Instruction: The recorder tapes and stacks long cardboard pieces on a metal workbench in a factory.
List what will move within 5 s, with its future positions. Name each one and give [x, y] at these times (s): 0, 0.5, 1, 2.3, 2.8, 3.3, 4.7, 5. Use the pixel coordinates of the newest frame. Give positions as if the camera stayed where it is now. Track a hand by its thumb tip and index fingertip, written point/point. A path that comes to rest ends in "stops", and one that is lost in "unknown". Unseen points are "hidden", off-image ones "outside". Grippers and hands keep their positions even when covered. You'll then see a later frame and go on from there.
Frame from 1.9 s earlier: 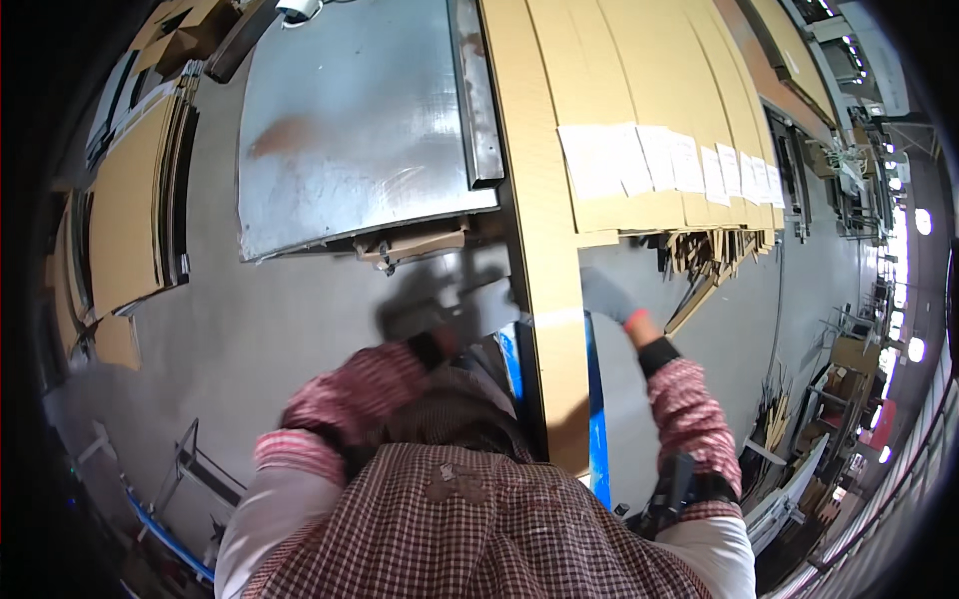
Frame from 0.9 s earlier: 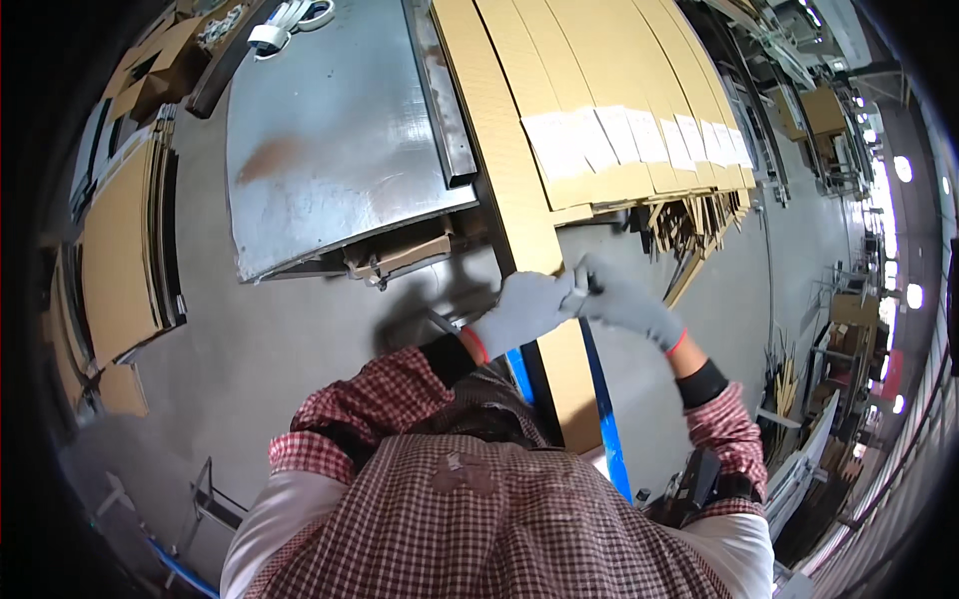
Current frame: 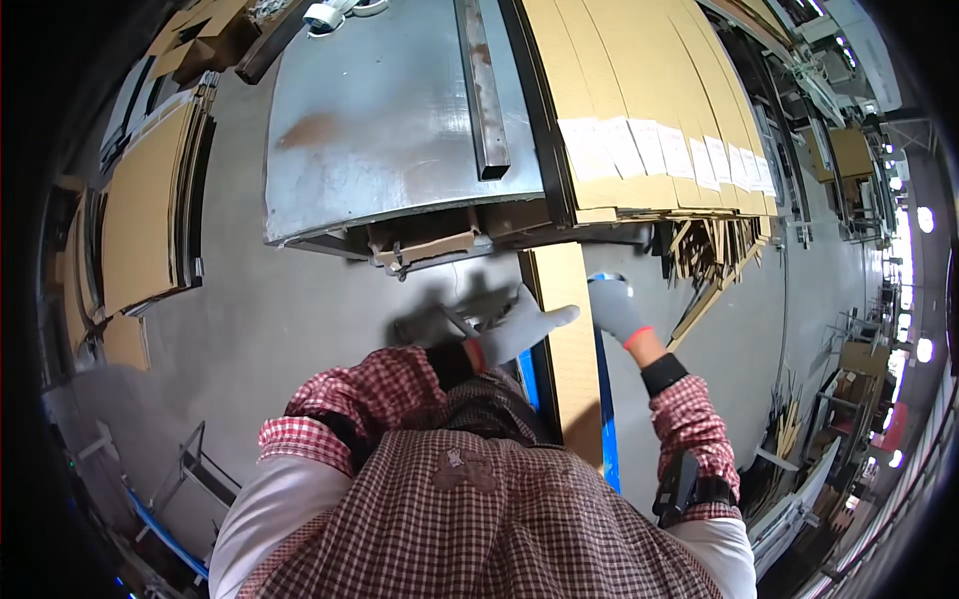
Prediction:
long bundle of cardboard strips: [572, 374] [558, 351] [558, 351] [586, 394] [533, 527] [471, 402] [674, 493] [678, 464]
roll of white tape: [607, 283] [631, 278] [487, 296] [643, 341] [525, 536] [474, 445] hidden hidden
left hand: [563, 301]/[537, 271] [480, 329]/[475, 332] [514, 311]/[509, 307] [542, 292]/[579, 288] [401, 405]/[463, 398] [411, 363]/[443, 363] [569, 370]/[641, 376] [572, 309]/[645, 307]
right hand: [590, 301]/[590, 294] [609, 301]/[593, 283] [552, 275]/[584, 247] [635, 354]/[628, 334] [559, 530]/[573, 510] [426, 442]/[459, 421] outside outside

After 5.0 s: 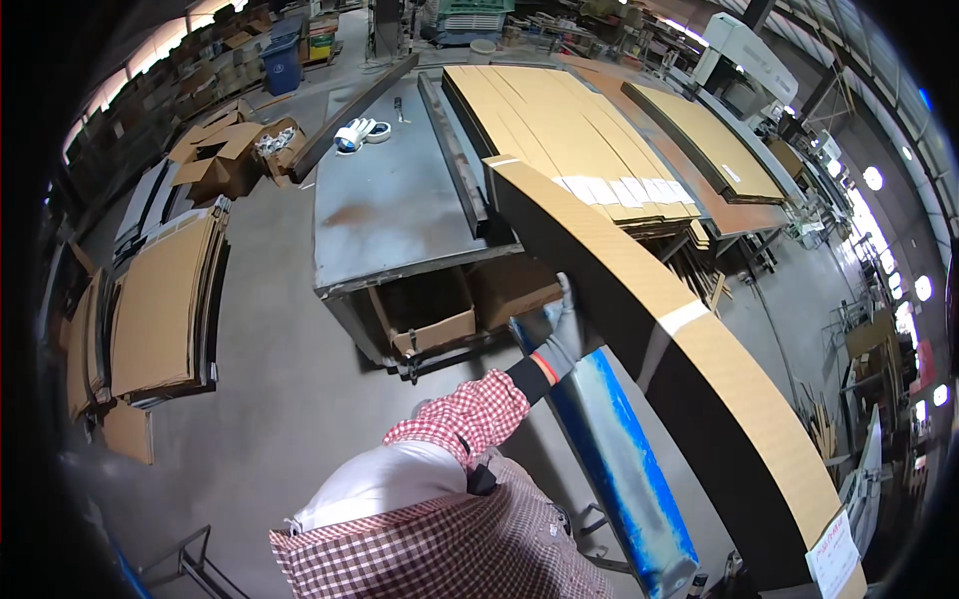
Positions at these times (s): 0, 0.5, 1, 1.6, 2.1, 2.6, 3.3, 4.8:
long bundle of cardboard strips: [671, 329] [512, 185] [493, 143] [485, 102] [487, 135] stops
long bundle of cardboard strips: [496, 123] [496, 123] [496, 123] [496, 123] [496, 123] [499, 142] [528, 193] [525, 217]
roll of white tape: hidden [572, 433] [534, 345] [495, 256] [611, 338] [604, 197] [580, 198] hidden
left hand: [557, 274]/[609, 272] [495, 253]/[493, 254] [475, 256]/[466, 250] [457, 252]/[451, 249] [500, 240]/[503, 245] [528, 223]/[512, 225] [571, 309]/[544, 296] [530, 312]/[537, 312]
right hand: [848, 566]/[852, 557] [600, 417]/[583, 409] [532, 353]/[528, 362] [487, 250]/[483, 246] [601, 334]/[603, 340] [592, 218]/[586, 208] [565, 214]/[560, 206] [553, 287]/[546, 283]

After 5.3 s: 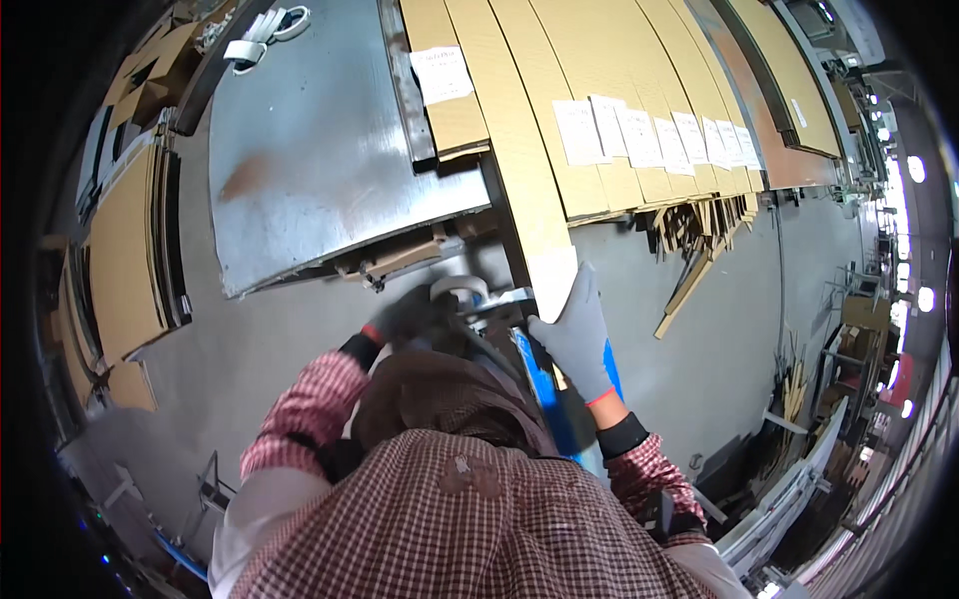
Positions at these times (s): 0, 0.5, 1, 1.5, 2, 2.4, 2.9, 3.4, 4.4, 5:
long bundle of cardboard strips: [517, 142] [495, 141] [490, 136] [502, 139] [493, 134] [496, 130] [491, 141] [541, 263] [539, 253] [539, 253]
roll of white tape: [460, 291] [577, 288] [591, 289] [457, 338] [518, 290] [572, 259] [579, 247] [547, 272] [483, 320] [613, 290]
left hand: [464, 300]/[475, 295] [560, 303]/[558, 291] [528, 290]/[584, 264] [521, 293]/[542, 279] [515, 288]/[532, 274] [550, 298]/[565, 284] [562, 266]/[561, 260] [555, 311]/[515, 281] [493, 296]/[501, 292] [578, 300]/[576, 283]
right hand: [536, 315]/[581, 266] [574, 319]/[582, 286] [558, 329]/[559, 312] [409, 364]/[397, 351] [531, 301]/[521, 282] [569, 272]/[577, 268] [546, 251]/[550, 255] [571, 297]/[570, 292] [536, 265]/[564, 233] [585, 318]/[586, 280]

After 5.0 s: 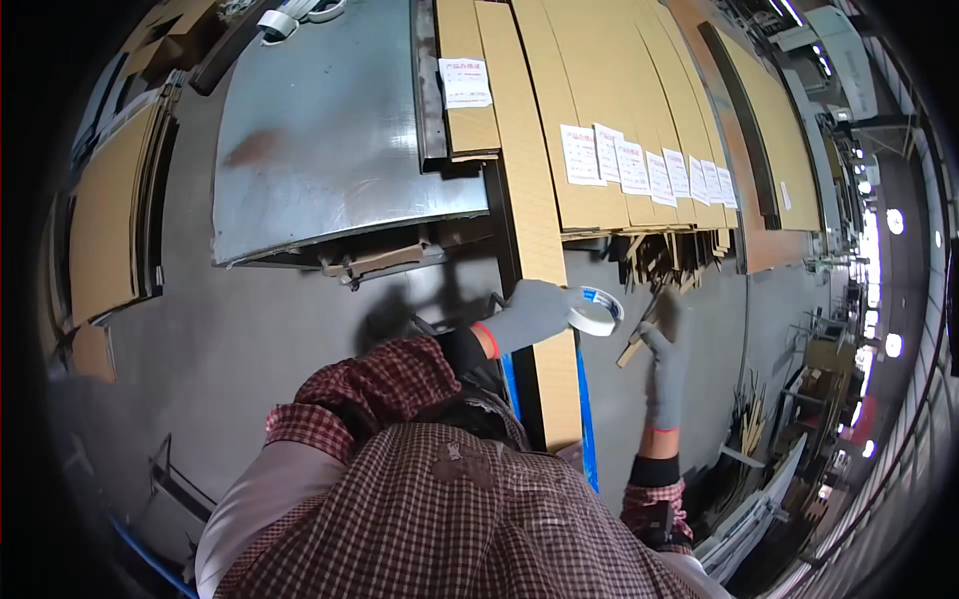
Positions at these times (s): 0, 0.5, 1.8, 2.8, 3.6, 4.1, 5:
long bundle of cardboard strips: [541, 262] [527, 242] [548, 349] [555, 389] [582, 424] [530, 501] [635, 552]
roll of white tape: [593, 310] [587, 272] [487, 314] [590, 328] [586, 480] [568, 493] [532, 517]
left hand: [560, 317]/[560, 301] [575, 271]/[556, 268] [495, 318]/[491, 322] [562, 328]/[567, 315] [513, 292]/[561, 301] [374, 407]/[457, 381] [422, 467]/[478, 394]
right hand: [571, 325]/[574, 294] [563, 276]/[563, 276] [527, 291]/[517, 279] [580, 323]/[589, 302] [591, 495]/[580, 466] [578, 523]/[582, 498] [524, 506]/[537, 489]

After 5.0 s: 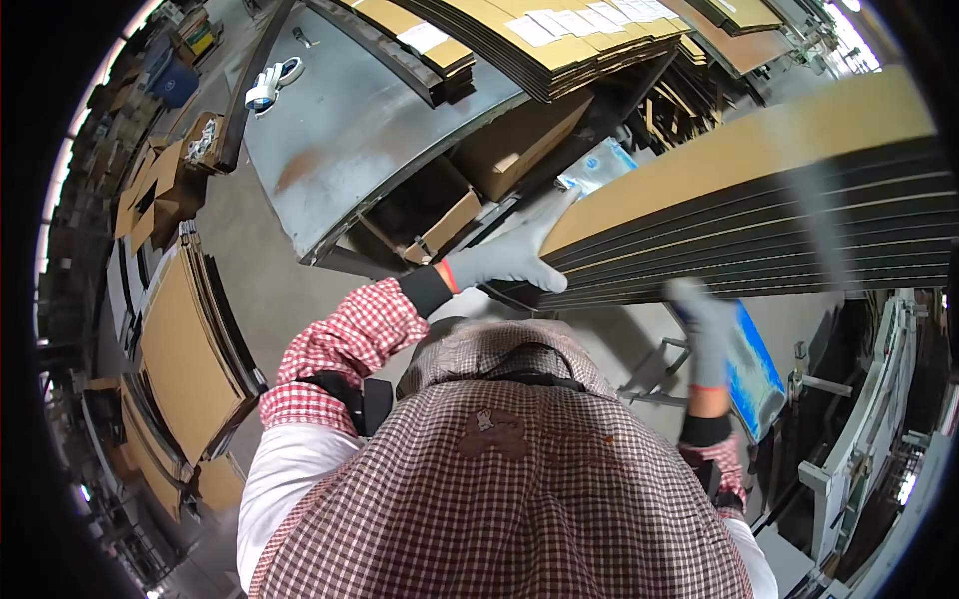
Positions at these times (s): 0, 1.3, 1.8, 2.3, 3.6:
long bundle of cardboard strips: [779, 202] [690, 70] outside outside outside
long bundle of cardboard strips: [502, 22] [502, 22] [502, 22] [502, 22] outside
roll of white tape: [685, 297] hidden hidden [515, 155] [650, 95]
left hand: [552, 289]/[566, 196] [666, 273]/[678, 222] outside outside [523, 61]/[516, 71]

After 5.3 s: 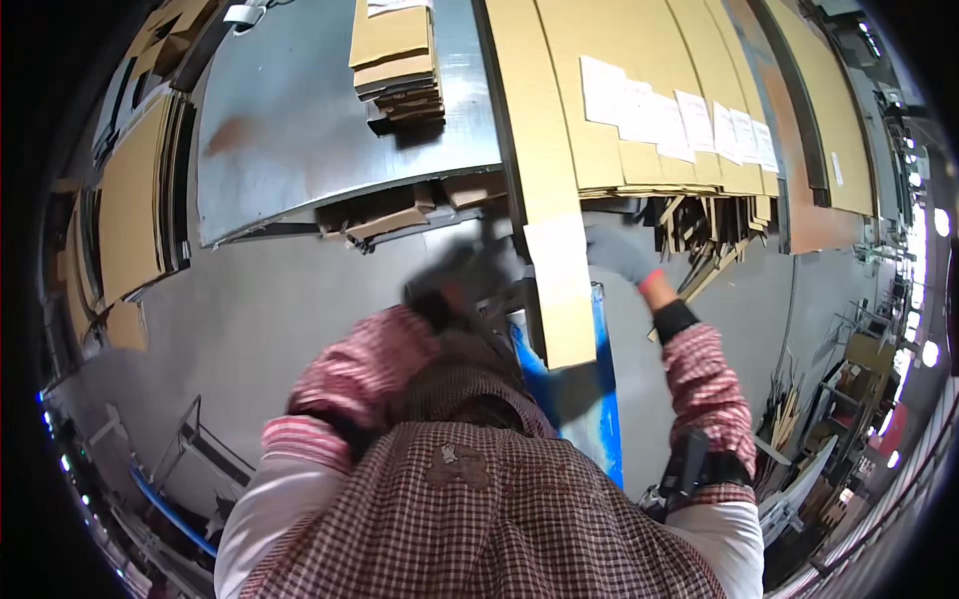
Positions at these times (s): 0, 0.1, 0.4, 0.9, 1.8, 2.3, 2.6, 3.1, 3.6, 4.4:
long bundle of cardboard strips: [538, 127] [549, 138] [554, 155] [543, 122] [543, 122] [572, 290] [574, 297] [574, 297] [567, 282] [574, 400]
roll of white tape: hidden hidden [494, 294] [611, 284] [572, 320] [535, 297] [523, 291] [615, 309] [601, 253] [551, 352]
left hand: [506, 262]/[516, 257] [521, 269]/[526, 267] [522, 280]/[528, 279] [584, 294]/[581, 278] [556, 336]/[545, 257] [517, 290]/[527, 279] [512, 280]/[511, 275] [578, 315]/[585, 294] [594, 258]/[584, 245] [526, 361]/[528, 302]
right hand: [590, 251]/[584, 230] [564, 249]/[558, 225] [541, 300]/[592, 250] [577, 306]/[589, 283] [593, 344]/[567, 313] [580, 280]/[573, 270] [577, 271]/[610, 238] [608, 324]/[625, 294] [590, 256]/[591, 253] [579, 363]/[544, 346]

